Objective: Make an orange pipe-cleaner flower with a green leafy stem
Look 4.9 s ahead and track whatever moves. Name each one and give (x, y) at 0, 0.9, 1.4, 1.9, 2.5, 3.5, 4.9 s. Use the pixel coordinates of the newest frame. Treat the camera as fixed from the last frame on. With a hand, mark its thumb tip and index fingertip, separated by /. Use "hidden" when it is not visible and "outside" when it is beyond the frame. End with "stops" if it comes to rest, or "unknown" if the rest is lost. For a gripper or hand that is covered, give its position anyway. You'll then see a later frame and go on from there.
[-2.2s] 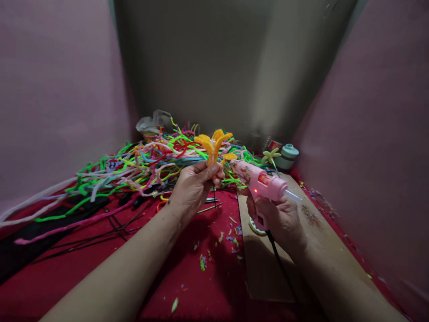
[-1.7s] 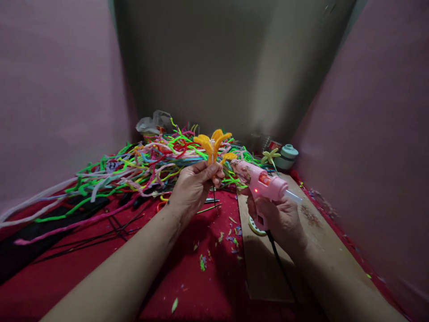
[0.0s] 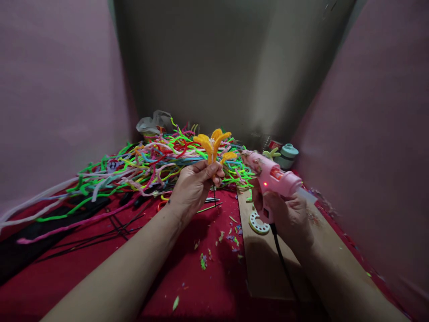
orange pipe-cleaner flower: (212, 146) (220, 149) (225, 153) (231, 156) (237, 160) (240, 162) (234, 171)
pink hot glue gun: (273, 179) (317, 214) (330, 226) stops
single orange pipe-cleaner petal: (229, 157) (239, 159) (249, 161) (254, 164) (249, 166) (255, 167) hidden
left hand: (221, 165)/(221, 169) (229, 169)/(227, 172) (236, 175)/(236, 180) (240, 178)/(237, 175) (244, 184)/(240, 181) (243, 192)/(243, 191) (251, 192)/(243, 190)
right hand: (261, 192)/(261, 202) (310, 214)/(312, 215) (238, 172)/(238, 179) (242, 175)/(240, 179) (238, 177)/(237, 177) (240, 178)/(231, 180) (248, 188)/(246, 189)

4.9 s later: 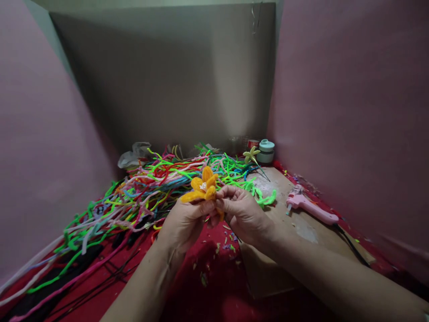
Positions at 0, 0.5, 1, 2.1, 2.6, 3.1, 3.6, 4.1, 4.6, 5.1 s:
orange pipe-cleaner flower: (203, 188) (199, 187) (195, 184) (200, 197) (181, 174) (190, 178) (190, 177) (206, 183) (204, 181) (199, 180)
white perforated thread spool: (250, 224) (250, 224) (250, 224) (250, 224) (250, 224) (248, 221) (250, 218) (238, 194) (235, 199) (232, 200)
left hand: (219, 204)/(218, 202) (215, 200)/(215, 200) (216, 200)/(213, 200) (217, 225)/(215, 223) (195, 192)/(194, 196) (202, 193)/(202, 195) (202, 190)/(202, 192) (216, 198)/(216, 196) (214, 195)/(215, 194) (212, 192)/(214, 193)
right hand: (216, 202)/(220, 200) (216, 204)/(217, 205) (214, 206)/(216, 197) (225, 194)/(220, 180) (243, 180)/(239, 180) (253, 232)/(238, 221) (257, 225)/(236, 214) (241, 205)/(233, 178) (235, 211)/(227, 180) (235, 208)/(221, 195)

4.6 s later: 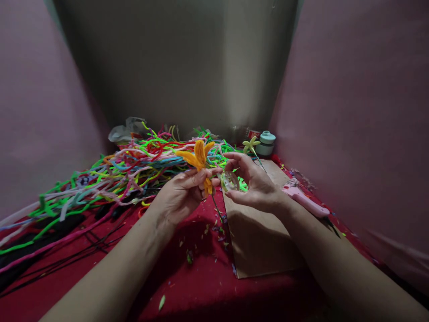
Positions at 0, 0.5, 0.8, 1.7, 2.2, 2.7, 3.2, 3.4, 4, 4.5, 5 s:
orange pipe-cleaner flower: (199, 157) (194, 155) (195, 156) (219, 171) (220, 174) (222, 167) (225, 167) (227, 169) (231, 166) (229, 167) (227, 164)
white perforated thread spool: (230, 181) (228, 182) (231, 186) hidden hidden hidden hidden hidden hidden hidden (232, 190)
left hand: (208, 173)/(210, 172) (207, 169)/(208, 171) (208, 170)/(210, 171) (228, 190)/(229, 189) (232, 196)/(229, 195) (227, 187)/(227, 195) (221, 178)/(219, 194) (222, 182)/(218, 197) (224, 189)/(219, 170) (216, 184)/(219, 182) (219, 180)/(220, 182)
right hand: (228, 192)/(224, 159) (229, 188)/(216, 174) (223, 181)/(219, 188) (224, 183)/(223, 184) (220, 187)/(220, 188) (221, 181)/(221, 179) (219, 180)/(221, 182) (217, 184)/(221, 187) (223, 176)/(220, 174) (220, 178)/(220, 180) (223, 179)/(220, 176)

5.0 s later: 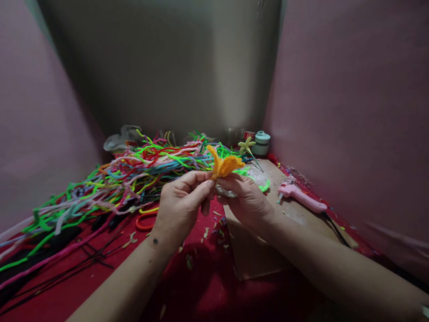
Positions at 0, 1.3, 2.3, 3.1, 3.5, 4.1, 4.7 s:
orange pipe-cleaner flower: (222, 165) (219, 167) (221, 172) (222, 169) (223, 164) (211, 156) (220, 157)
white perforated thread spool: (227, 191) (222, 198) hidden hidden hidden hidden hidden
left hand: (215, 182)/(216, 184) (213, 181)/(216, 189) (214, 176)/(207, 198) (217, 185)/(217, 198) (220, 186)/(221, 198) (209, 177)/(209, 189) (210, 176)/(204, 169)
right hand: (218, 180)/(216, 178) (213, 183)/(213, 177) (215, 187)/(218, 190) (218, 181)/(218, 182) (220, 180)/(220, 181) (209, 172)/(205, 171) (215, 172)/(212, 170)

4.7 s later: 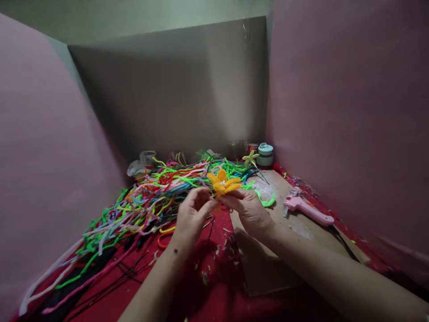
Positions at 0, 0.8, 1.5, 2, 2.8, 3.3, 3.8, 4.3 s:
orange pipe-cleaner flower: (223, 184) (219, 192) (220, 194) (214, 215) (217, 206) (223, 193) (227, 185) (227, 188)
left hand: (216, 201)/(211, 193) (211, 204)/(219, 197) (200, 208)/(209, 203) (234, 201)/(226, 209) (206, 184)/(204, 186) (231, 217)/(238, 205) (210, 203)/(203, 195) (222, 206)/(225, 213)
right hand: (220, 198)/(217, 196) (218, 205)/(213, 200) (222, 205)/(217, 206) (221, 223)/(229, 239) (225, 212)/(223, 223) (222, 206)/(219, 208) (226, 195)/(224, 196) (223, 196)/(224, 199)

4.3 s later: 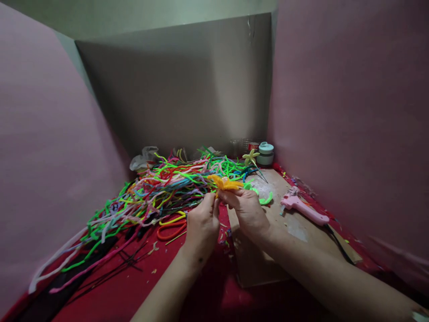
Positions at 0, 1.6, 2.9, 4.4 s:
orange pipe-cleaner flower: (224, 184) (217, 166) (217, 187) (217, 182)
left hand: (218, 201)/(221, 208) (220, 178)/(216, 188) (209, 192)/(211, 203) (227, 197)/(218, 206)
right hand: (219, 192)/(220, 195) (214, 177)/(209, 177) (222, 192)/(215, 195) (219, 193)/(214, 192)

